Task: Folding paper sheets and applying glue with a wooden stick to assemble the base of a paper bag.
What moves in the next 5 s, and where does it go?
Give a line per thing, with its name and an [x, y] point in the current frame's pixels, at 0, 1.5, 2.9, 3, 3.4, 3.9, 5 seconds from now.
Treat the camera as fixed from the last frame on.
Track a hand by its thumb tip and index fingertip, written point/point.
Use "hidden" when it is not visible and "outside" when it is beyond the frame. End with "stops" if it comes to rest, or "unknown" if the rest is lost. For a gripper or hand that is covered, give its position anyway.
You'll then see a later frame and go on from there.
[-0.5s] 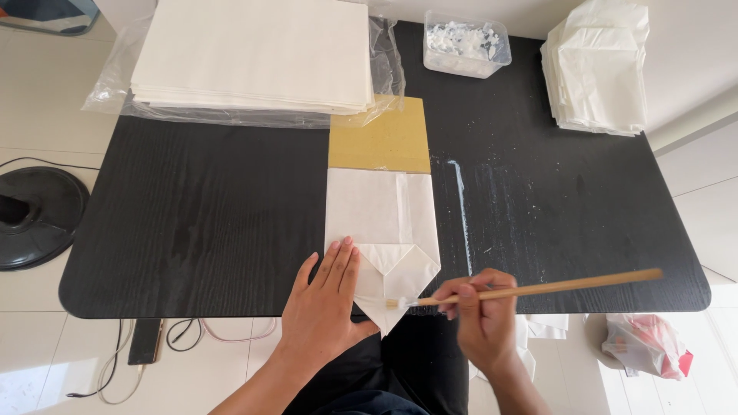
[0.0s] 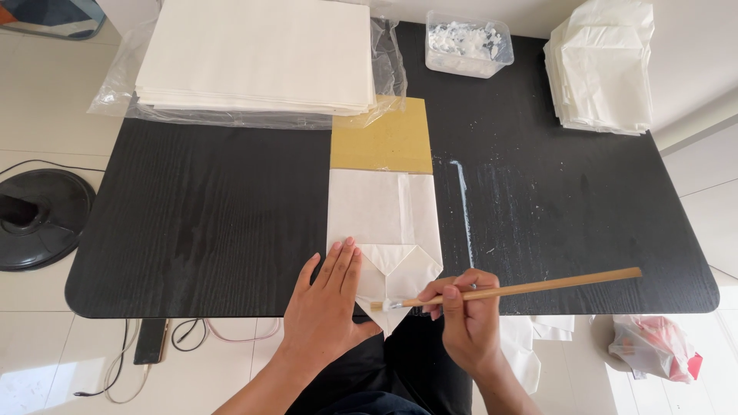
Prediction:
wooden glue brush: [507, 289] [547, 315] [605, 258] [618, 202] [542, 63] [494, 53] [481, 64]
white paper bag: [384, 240] [384, 240] [385, 239] [385, 238] [386, 230] [387, 232] [374, 264]
yellow cardboard template: [382, 138] [382, 138] [382, 138] [382, 138] [382, 138] [382, 138] [375, 163]
left hand: [383, 320]/[356, 248] [387, 323]/[358, 249] [389, 314]/[360, 249] [390, 311]/[362, 246] [404, 295]/[368, 241] [397, 275]/[379, 257] [398, 354]/[403, 303]
right hand: [454, 287]/[460, 290] [490, 309]/[492, 312] [547, 253]/[549, 244] [556, 196]/[566, 182] [509, 44]/[510, 43] [466, 45]/[464, 46] [436, 177]/[444, 154]

